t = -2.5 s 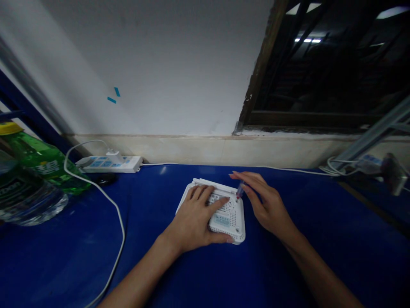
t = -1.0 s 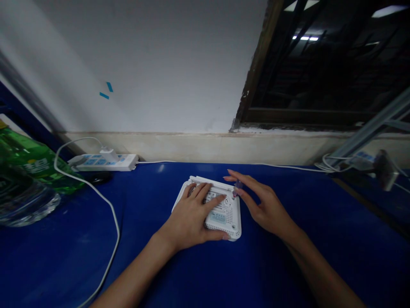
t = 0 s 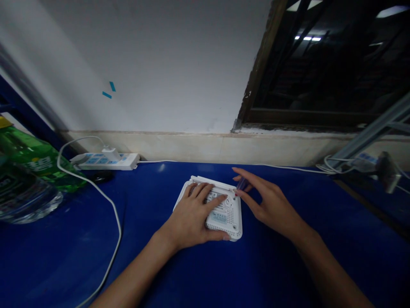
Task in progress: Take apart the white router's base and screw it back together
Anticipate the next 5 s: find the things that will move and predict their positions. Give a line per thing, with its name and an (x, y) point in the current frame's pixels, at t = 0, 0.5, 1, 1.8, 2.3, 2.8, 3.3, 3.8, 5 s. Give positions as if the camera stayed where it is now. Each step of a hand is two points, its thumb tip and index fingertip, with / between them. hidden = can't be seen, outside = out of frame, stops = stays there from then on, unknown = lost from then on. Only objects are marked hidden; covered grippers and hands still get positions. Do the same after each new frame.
white router: (209, 208) (209, 208) (209, 207) (209, 208) (208, 208) (208, 202) (210, 199) (206, 198) (213, 194)
small blue-handled screwdriver: (240, 187) (237, 191) (238, 193) (244, 187) (248, 182) (243, 176) stops
left hand: (231, 245)/(226, 196) (224, 245)/(226, 197) (225, 245)/(226, 196) (222, 244)/(226, 196) (218, 247)/(226, 191) (213, 232)/(226, 187) (208, 217)/(229, 190) (207, 220)/(226, 185) (208, 212)/(233, 194)
right hand: (239, 191)/(234, 169) (242, 189)/(243, 194) (243, 194)/(240, 201) (236, 194)/(234, 198) (244, 187)/(244, 192) (242, 176)/(237, 175) (248, 177)/(243, 173) (247, 178)/(243, 173) (245, 179)/(242, 183)

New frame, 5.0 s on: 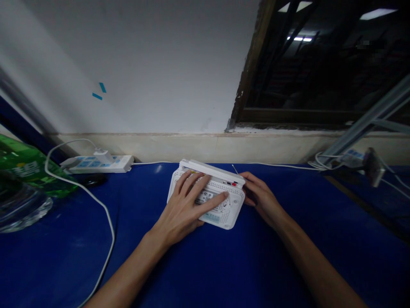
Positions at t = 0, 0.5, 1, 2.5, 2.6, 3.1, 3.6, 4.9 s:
white router: (206, 194) (222, 201) (211, 190) (211, 195) stops
small blue-handled screwdriver: (240, 175) (239, 181) (238, 186) (244, 189) (245, 192) stops
left hand: (202, 212)/(226, 194) (222, 230)/(208, 175) (224, 222)/(201, 165) (180, 182)/(179, 190) (182, 182)/(180, 191) (186, 183)/(181, 194) (188, 184)/(181, 196) (195, 188)/(195, 191)
right hand: (238, 178)/(236, 182) (235, 180)/(230, 180) (225, 186)/(225, 175) (239, 185)/(240, 187) (239, 182)/(245, 191) (242, 180)/(258, 195) (247, 177)/(262, 193) (244, 188)/(241, 188)

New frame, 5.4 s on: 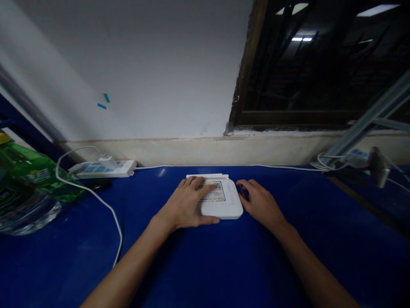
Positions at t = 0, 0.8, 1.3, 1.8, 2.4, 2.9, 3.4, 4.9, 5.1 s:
white router: (213, 197) (210, 197) (205, 180) (200, 198) (205, 201) (206, 202) stops
small blue-handled screwdriver: (243, 192) (244, 194) (243, 190) (244, 193) (245, 183) (241, 188) (228, 181) (225, 182) (227, 180)
left hand: (218, 225)/(217, 187) (231, 226)/(239, 185) (213, 192)/(197, 144) (184, 225)/(187, 173) (194, 216)/(194, 181) (198, 225)/(197, 183) (197, 228)/(197, 183) (196, 229)/(198, 186) (197, 230)/(199, 187)
right hand: (240, 192)/(236, 185) (242, 197)/(236, 186) (240, 193)/(236, 190) (245, 197)/(240, 194) (243, 182)/(239, 175) (241, 189)/(233, 191) (234, 181)/(226, 188) (216, 175)/(214, 178) (225, 180)/(208, 170)

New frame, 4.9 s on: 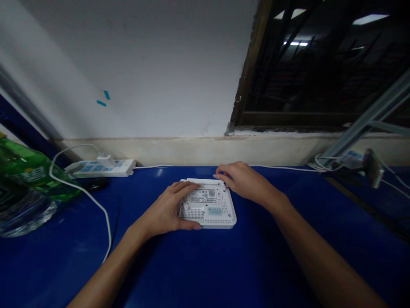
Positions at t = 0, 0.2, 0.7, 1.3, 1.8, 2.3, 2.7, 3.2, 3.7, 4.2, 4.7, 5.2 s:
right hand: (218, 175)/(216, 178) (227, 180)/(210, 170) (221, 179)/(210, 171) (224, 177)/(211, 172) (224, 181)/(209, 169) (220, 181)/(212, 175) (226, 182)/(210, 170) (221, 179)/(214, 176) (219, 176)/(214, 180) (226, 177)/(211, 171) (227, 179)/(212, 171) (219, 179)/(215, 177)

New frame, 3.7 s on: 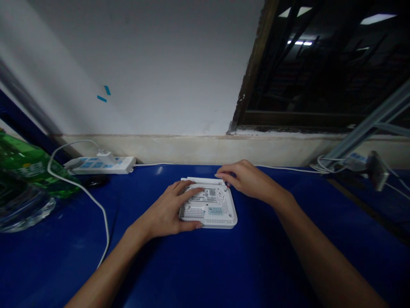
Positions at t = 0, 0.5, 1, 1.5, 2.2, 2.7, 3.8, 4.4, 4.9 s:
small blue-handled screwdriver: (229, 181) (231, 179) (233, 179) (230, 179) (230, 178) (226, 175) (241, 173) (236, 175) (231, 177)
left hand: (199, 226)/(204, 189) (199, 227)/(203, 189) (199, 226)/(204, 190) (200, 227)/(204, 190) (199, 227)/(203, 189) (200, 228)/(204, 190) (214, 218)/(212, 185) (215, 231)/(213, 189) (214, 232)/(212, 189)
right hand: (220, 176)/(216, 179) (227, 177)/(212, 171) (228, 179)/(213, 170) (220, 179)/(216, 176) (222, 180)/(214, 173) (224, 181)/(217, 170) (232, 179)/(235, 172) (229, 182)/(230, 174) (225, 183)/(224, 169)

